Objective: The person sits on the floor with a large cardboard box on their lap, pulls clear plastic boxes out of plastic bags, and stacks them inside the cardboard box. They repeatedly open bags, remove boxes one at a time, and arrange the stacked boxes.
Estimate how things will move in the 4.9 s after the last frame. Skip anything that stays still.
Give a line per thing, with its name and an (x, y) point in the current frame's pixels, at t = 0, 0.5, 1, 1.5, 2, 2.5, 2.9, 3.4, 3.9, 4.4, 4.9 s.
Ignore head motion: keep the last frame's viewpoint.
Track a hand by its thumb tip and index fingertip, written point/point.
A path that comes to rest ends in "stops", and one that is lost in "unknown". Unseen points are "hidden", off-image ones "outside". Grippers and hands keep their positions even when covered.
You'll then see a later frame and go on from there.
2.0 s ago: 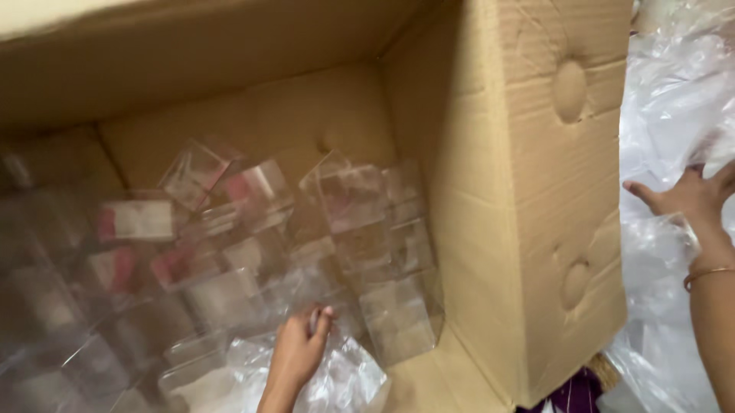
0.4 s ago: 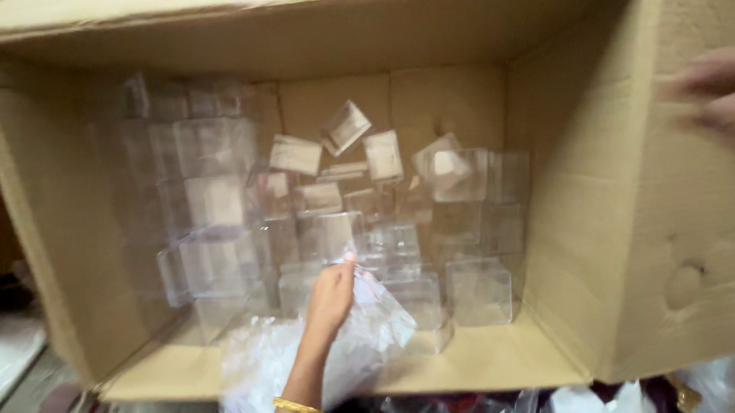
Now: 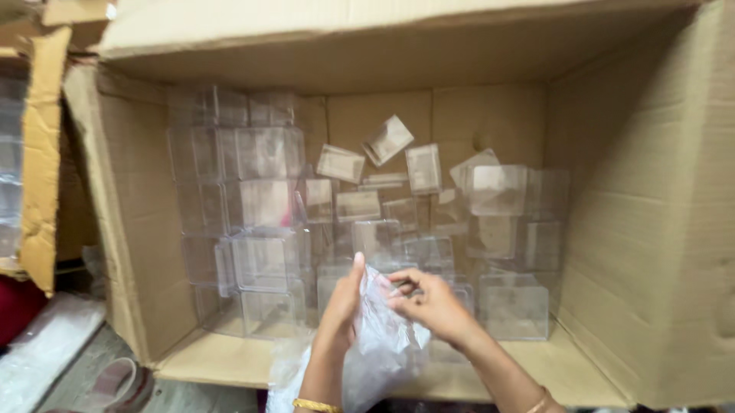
bunch of clear plastic bags: (362, 350) (352, 372) (357, 393) (334, 407) (376, 383) (406, 368) (436, 342) (483, 366) (494, 377) (460, 384) (350, 366)
clear plastic bag: hidden hidden (409, 353) (449, 383) (501, 349) (573, 342) (569, 371) outside hidden hidden hidden
clear plastic box: (513, 307) (513, 307) (513, 307) (513, 307) (506, 301) (526, 300) (551, 328) outside hidden hidden hidden
clear plastic bag: hidden hidden hidden hidden hidden hidden hidden hidden hidden (534, 397) (504, 396)
left hand: (359, 258)/(385, 281) (391, 293)/(402, 302) (402, 308)/(410, 320) (410, 326)/(402, 334) (459, 281)/(467, 280) (485, 265)/(482, 275) (540, 244)/(528, 271) (550, 276)/(557, 275) (539, 273)/(553, 274) (500, 287)/(508, 295) (467, 335)/(453, 337)
right hand: (390, 307)/(388, 281) (414, 303)/(411, 300) (433, 304)/(423, 302) (502, 331)/(501, 322) (553, 287)/(537, 285) (558, 289)/(557, 274) (577, 317)/(569, 298) outside outside (537, 320)/(521, 311) (580, 359)/(571, 349)

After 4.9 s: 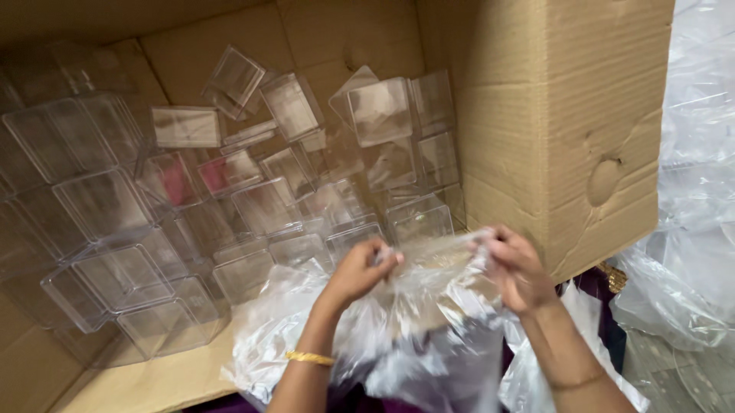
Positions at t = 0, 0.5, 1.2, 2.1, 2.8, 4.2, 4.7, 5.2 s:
bunch of clear plastic bags: (293, 327) (314, 295) (438, 294) (475, 281) (446, 280) (378, 123) (409, 141) (412, 207)
clear plastic bag: (436, 304) (448, 282) (566, 255) outside outside hidden hidden hidden
clear plastic box: (419, 224) (421, 227) (528, 206) outside hidden hidden hidden hidden
clear plastic bag: hidden hidden hidden hidden (468, 254) (517, 148) (567, 167) (565, 244)
clear plastic box: hidden hidden hidden hidden hidden (566, 57) (637, 91) (565, 173)
left hand: (399, 258)/(388, 263) (385, 218)/(384, 204) (491, 134)/(476, 160) (542, 180)/(553, 165) (474, 179)/(477, 189) (491, 17)/outside (570, 63)/(583, 43) (543, 96)/(537, 111)
right hand: (497, 247)/(489, 240) (467, 216)/(450, 191) (571, 165)/(550, 155) (726, 147)/outside (508, 188)/(498, 185) (683, 37)/(676, 29) (733, 116)/(734, 69) (596, 129)/(586, 121)

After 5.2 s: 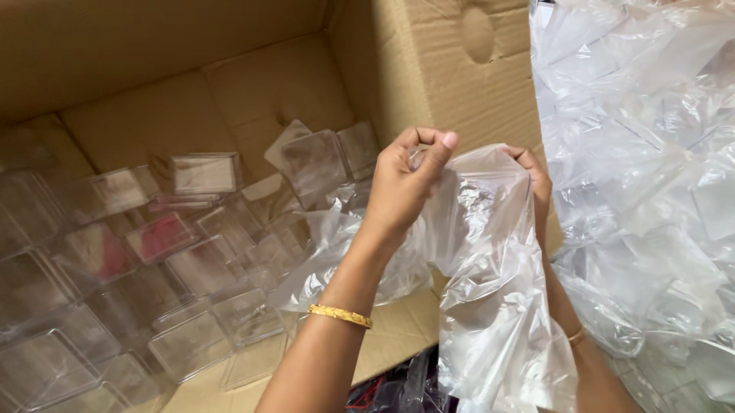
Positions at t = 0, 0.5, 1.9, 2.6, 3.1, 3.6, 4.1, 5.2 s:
bunch of clear plastic bags: (345, 252) (348, 232) (348, 282) (342, 305) (308, 303) (265, 262) (284, 268) hidden
clear plastic bag: (494, 270) (473, 275) hidden hidden hidden hidden hidden hidden
clear plastic box: (488, 201) (492, 225) hidden hidden hidden hidden hidden hidden
clear plastic bag: hidden hidden hidden (368, 304) (358, 277) (298, 222) (303, 236) (464, 235)
clear plastic box: (314, 163) (314, 163) (314, 163) (314, 163) (314, 163) (314, 163) (296, 186) (448, 188)
left hand: (446, 139)/(445, 151) (446, 130)/(437, 127) (356, 182)/(380, 171) (348, 264)/(355, 285) (312, 253)/(301, 264) (260, 173)/(261, 182) (267, 188)/(277, 197) (393, 143)/(408, 143)
right hand: (506, 160)/(497, 153) (492, 181)/(475, 182) (389, 254)/(394, 210) (401, 269)/(390, 276) (395, 246)/(398, 242) (332, 146)/(334, 143) (337, 192)/(322, 166) (509, 192)/(501, 172)

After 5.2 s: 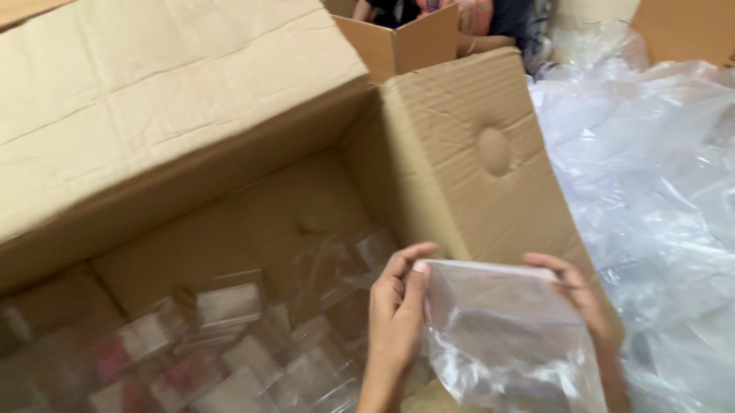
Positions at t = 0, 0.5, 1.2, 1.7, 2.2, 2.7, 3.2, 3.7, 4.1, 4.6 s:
bunch of clear plastic bags: hidden hidden (453, 394) outside hidden hidden hidden hidden hidden hidden
clear plastic bag: (511, 344) (527, 367) (729, 153) hidden hidden hidden hidden hidden hidden hidden
clear plastic box: (494, 315) (544, 357) (725, 166) hidden hidden hidden hidden hidden hidden hidden
clear plastic bag: hidden hidden hidden hidden outside (425, 388) (378, 314) (391, 357) (536, 398) (539, 343)
clear plastic box: (327, 270) (327, 270) (327, 270) (327, 270) (327, 270) (327, 270) (348, 263) (372, 255) (538, 284) (523, 309)
left hand: (423, 262)/(436, 257) (501, 288)/(493, 291) (463, 295)/(465, 279) (425, 327)/(427, 298) (409, 400)/(419, 388) (332, 338)/(322, 347) (328, 257)/(334, 251) (329, 257)/(333, 225) (478, 250)/(499, 228) (478, 248)/(471, 258)
right hand: (545, 282)/(530, 259) (613, 311)/(562, 289) (702, 182)/outside outside/(458, 365) (445, 386)/(437, 380) (467, 326)/(455, 310) (387, 249)/(384, 245) (432, 297)/(404, 276) (585, 237)/(558, 214) (532, 280)/(501, 272)

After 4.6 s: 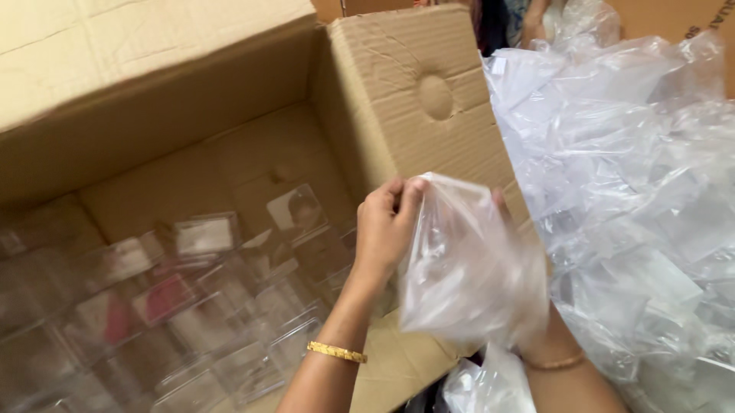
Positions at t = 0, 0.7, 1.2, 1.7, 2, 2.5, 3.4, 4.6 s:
clear plastic bag: (471, 270) (566, 161) (562, 169) hidden hidden hidden hidden hidden
clear plastic box: (459, 241) (563, 159) (562, 169) hidden hidden hidden hidden hidden
heap of bagged plastic boxes: (632, 206) (632, 206) (630, 203) (611, 183) (613, 187) (631, 184) (583, 169) hidden
left hand: (419, 182)/(416, 195) (462, 221)/(457, 212) (461, 221)/(457, 213) (460, 230)/(458, 219) (462, 231)/(459, 221) (547, 286)/(540, 248) (503, 272)/(503, 249) (227, 361)/(205, 333)
right hand: (473, 221)/(451, 217) (632, 174)/(612, 154) (503, 217)/(532, 181) (509, 209)/(535, 175) (525, 203)/(541, 173) (529, 344)/(568, 298) (502, 260)/(533, 236) (369, 346)/(363, 332)

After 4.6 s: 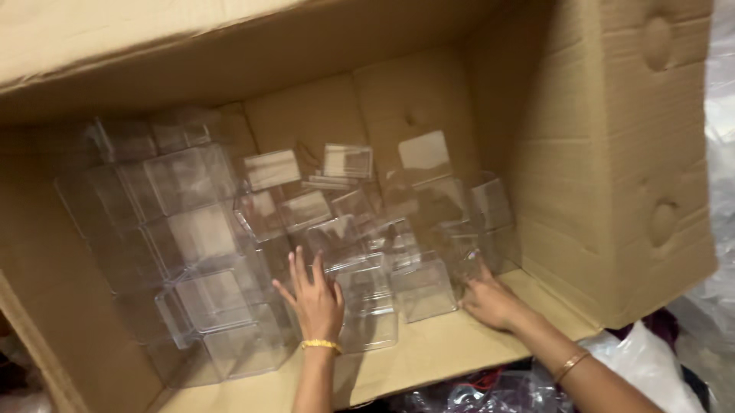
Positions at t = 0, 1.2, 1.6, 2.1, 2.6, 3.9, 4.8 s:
clear plastic box: hidden (425, 196) (337, 282) (333, 291) (353, 300) (380, 313) (384, 316)
clear square plastic lid: (348, 161) (348, 161) (348, 161) (352, 163) (375, 274) (395, 312) (393, 312)
left hand: (334, 283)/(321, 254) (326, 300)/(318, 278) (313, 296)/(321, 261) (282, 296)/(319, 262) (314, 286)/(352, 271) (353, 290)/(381, 289) (354, 292)/(381, 289)
right hand: (460, 306)/(453, 291) (421, 184)/(409, 166) (362, 258)/(349, 245) (349, 197)/(351, 179) (405, 262)/(407, 221) (394, 354)/(389, 263) (394, 359)/(381, 271)

